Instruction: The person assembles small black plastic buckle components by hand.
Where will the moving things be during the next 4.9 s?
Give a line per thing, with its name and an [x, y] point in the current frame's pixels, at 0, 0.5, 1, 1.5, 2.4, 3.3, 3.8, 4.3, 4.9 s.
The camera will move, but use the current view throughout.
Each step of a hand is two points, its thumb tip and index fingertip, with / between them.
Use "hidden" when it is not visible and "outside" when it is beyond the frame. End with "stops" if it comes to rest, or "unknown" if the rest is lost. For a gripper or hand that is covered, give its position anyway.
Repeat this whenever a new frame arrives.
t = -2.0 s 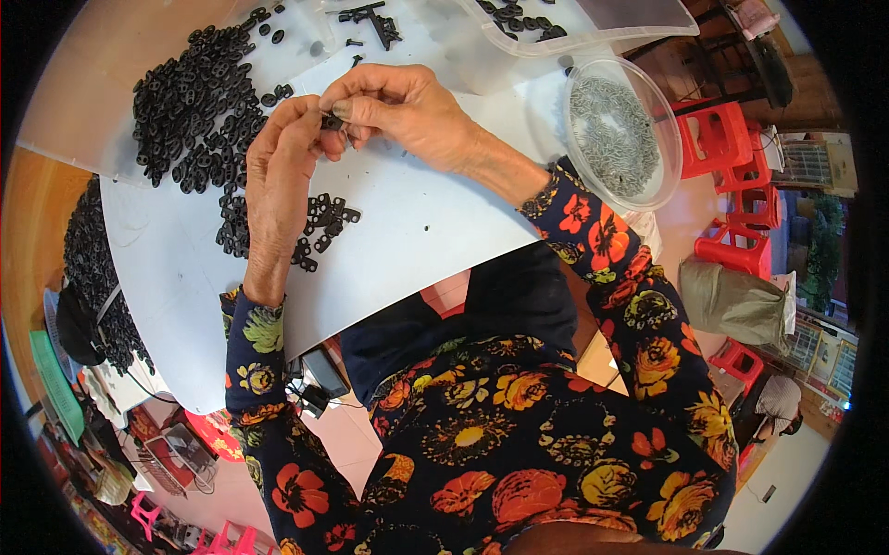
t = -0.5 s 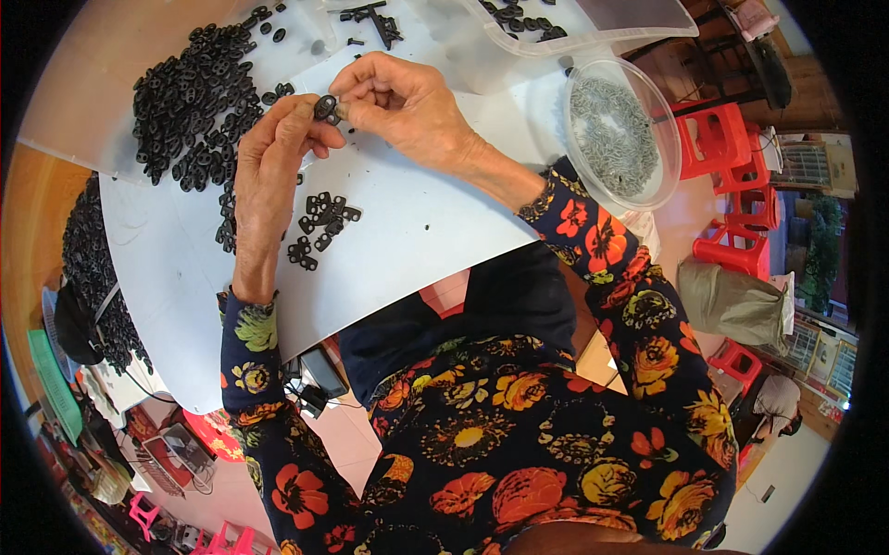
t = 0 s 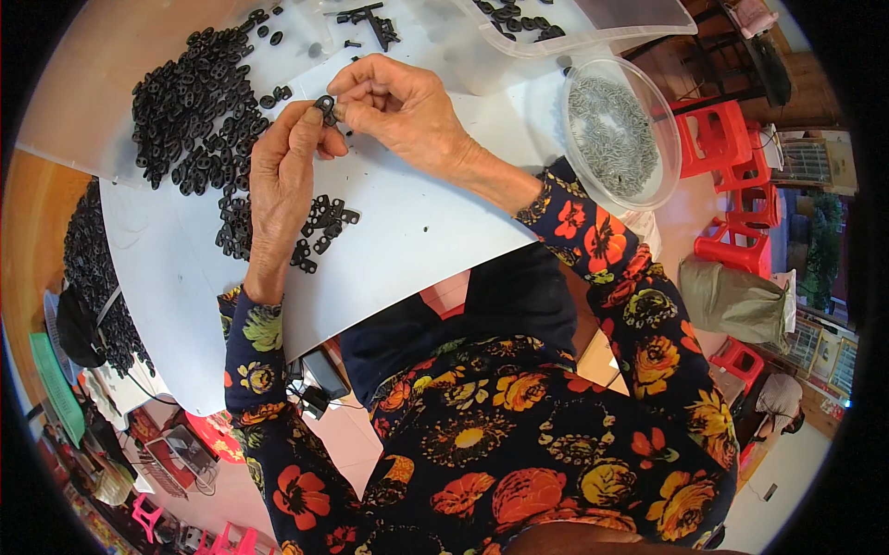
right hand: [346, 112]/[336, 94] [334, 143]/[322, 106] [328, 139]/[321, 108] [341, 126]/[329, 98] [333, 148]/[323, 109] [342, 118]/[332, 92] [342, 119]/[331, 97] [336, 148]/[324, 110] [336, 145]/[330, 111]

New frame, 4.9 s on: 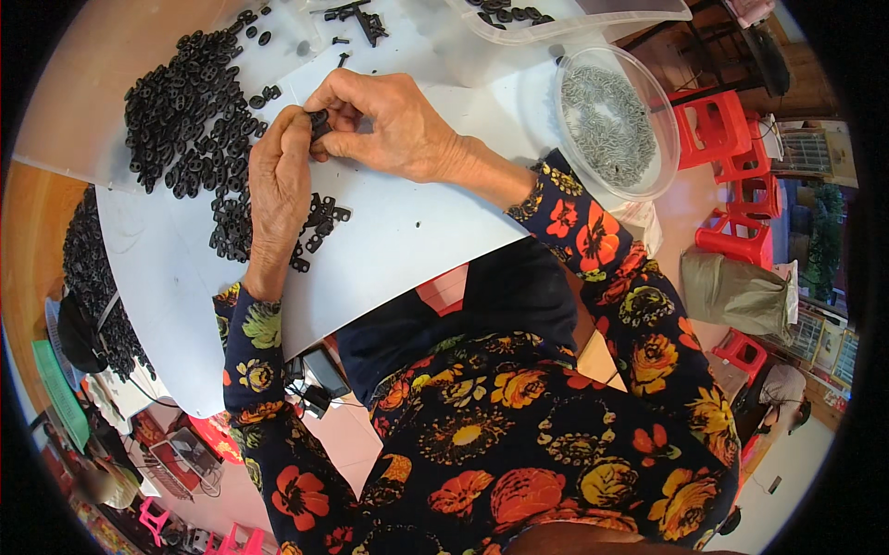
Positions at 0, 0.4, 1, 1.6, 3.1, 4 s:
left hand: [300, 113]/[318, 134] [293, 112]/[310, 131] [297, 112]/[314, 135] [308, 113]/[321, 135] [195, 113]/[233, 109] [217, 100]/[249, 106]
right hand: [325, 144]/[317, 110] [328, 119]/[316, 95] [324, 138]/[314, 110] [326, 143]/[325, 115] [341, 31]/[344, 9] [307, 133]/[306, 127]

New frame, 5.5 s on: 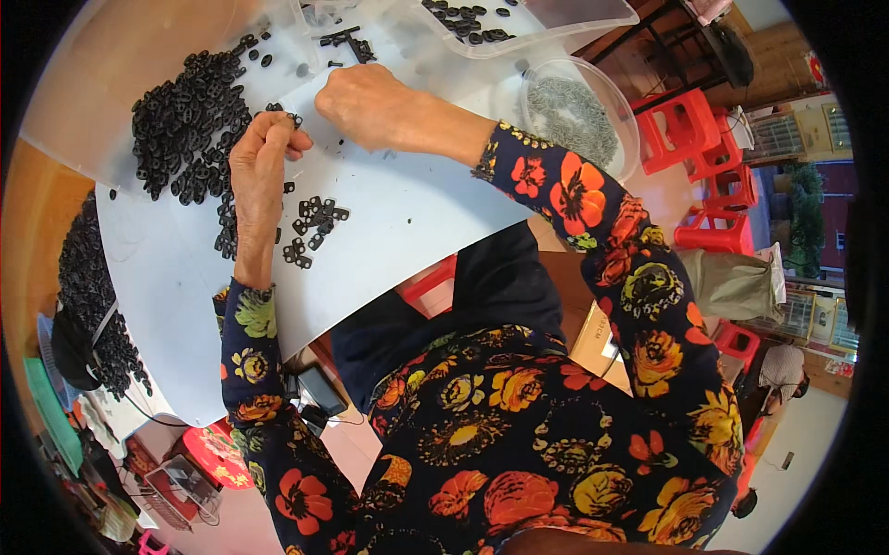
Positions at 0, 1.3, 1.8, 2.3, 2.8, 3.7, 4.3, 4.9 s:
black rectangular buckle frame: [296, 121] [320, 132] [320, 130] [323, 126] [329, 129] [326, 128] [329, 105] [336, 94]
small black plastic buckle part: [275, 108] [275, 108] [275, 108] [275, 108] [275, 108] [275, 108] [278, 109] [332, 108]
left hand: [285, 122]/[299, 125] [312, 131]/[323, 137] [317, 133]/[331, 135] [316, 128]/[329, 131] [322, 136]/[333, 142] [319, 134]/[334, 134] [263, 116]/[267, 105] [262, 107]/[272, 94]
right hand: [352, 116]/[351, 116] [334, 125]/[324, 111] [334, 122]/[327, 108] [331, 120]/[328, 120] [330, 118]/[335, 124] [330, 115]/[335, 123] [335, 106]/[340, 109] [339, 99]/[341, 100]

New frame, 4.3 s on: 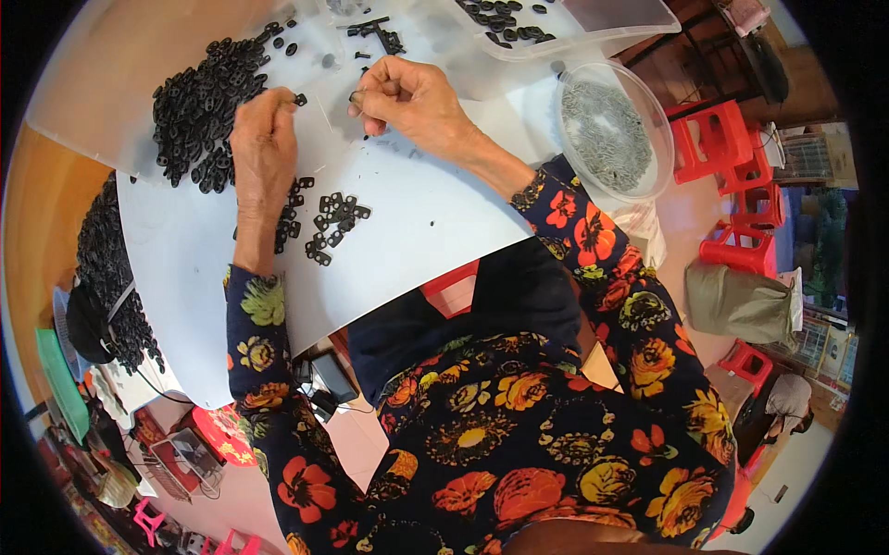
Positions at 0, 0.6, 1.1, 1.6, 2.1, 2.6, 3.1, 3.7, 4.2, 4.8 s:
black rectangular buckle frame: [354, 97] [362, 87] [360, 89] [359, 85] [366, 80] [356, 95] [353, 98] [346, 118] stops
black oval plastic buckle piece: hidden hidden hidden hidden [344, 123] [345, 112] [342, 109] [327, 121] [322, 116] [324, 108]
small black plastic buckle part: [300, 100] [356, 102] [356, 102] [356, 102] [356, 102] hidden hidden hidden hidden hidden
left hand: [286, 105]/[290, 95] [285, 96]/[296, 82] [273, 117]/[278, 103] [286, 111]/[294, 98] [352, 128]/[346, 115] [336, 122]/[334, 98] [339, 123]/[335, 105] [315, 112]/[325, 105] [307, 114]/[319, 104] [310, 108]/[317, 98]
right hand: [360, 98]/[365, 102] [365, 92]/[367, 92] [364, 92]/[363, 90] [365, 91]/[363, 91] [369, 79]/[366, 79] [362, 80]/[352, 90] [359, 85]/[346, 101] [348, 106]/[345, 104] [350, 113]/[344, 105] [353, 115]/[343, 100]

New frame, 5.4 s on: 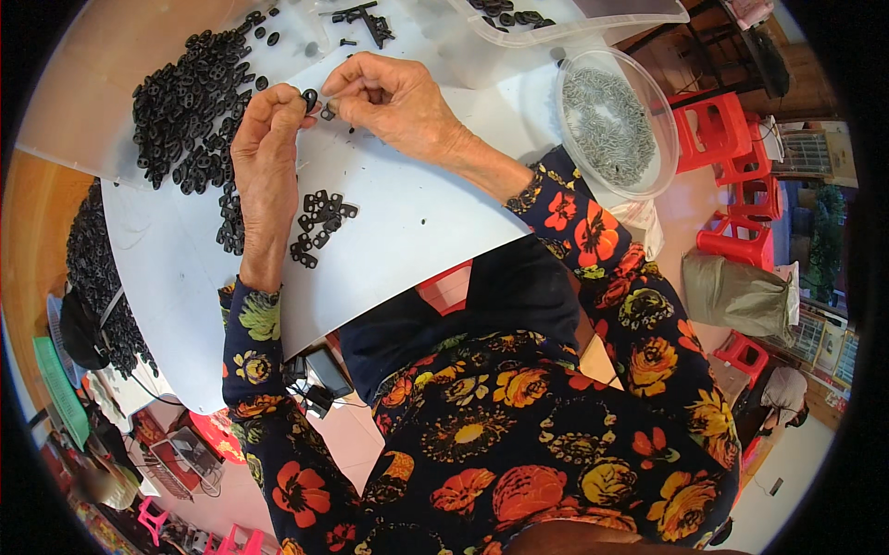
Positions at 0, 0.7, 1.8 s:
left hand: [294, 104]/[300, 91] [289, 105]/[299, 95] [305, 105]/[328, 121]

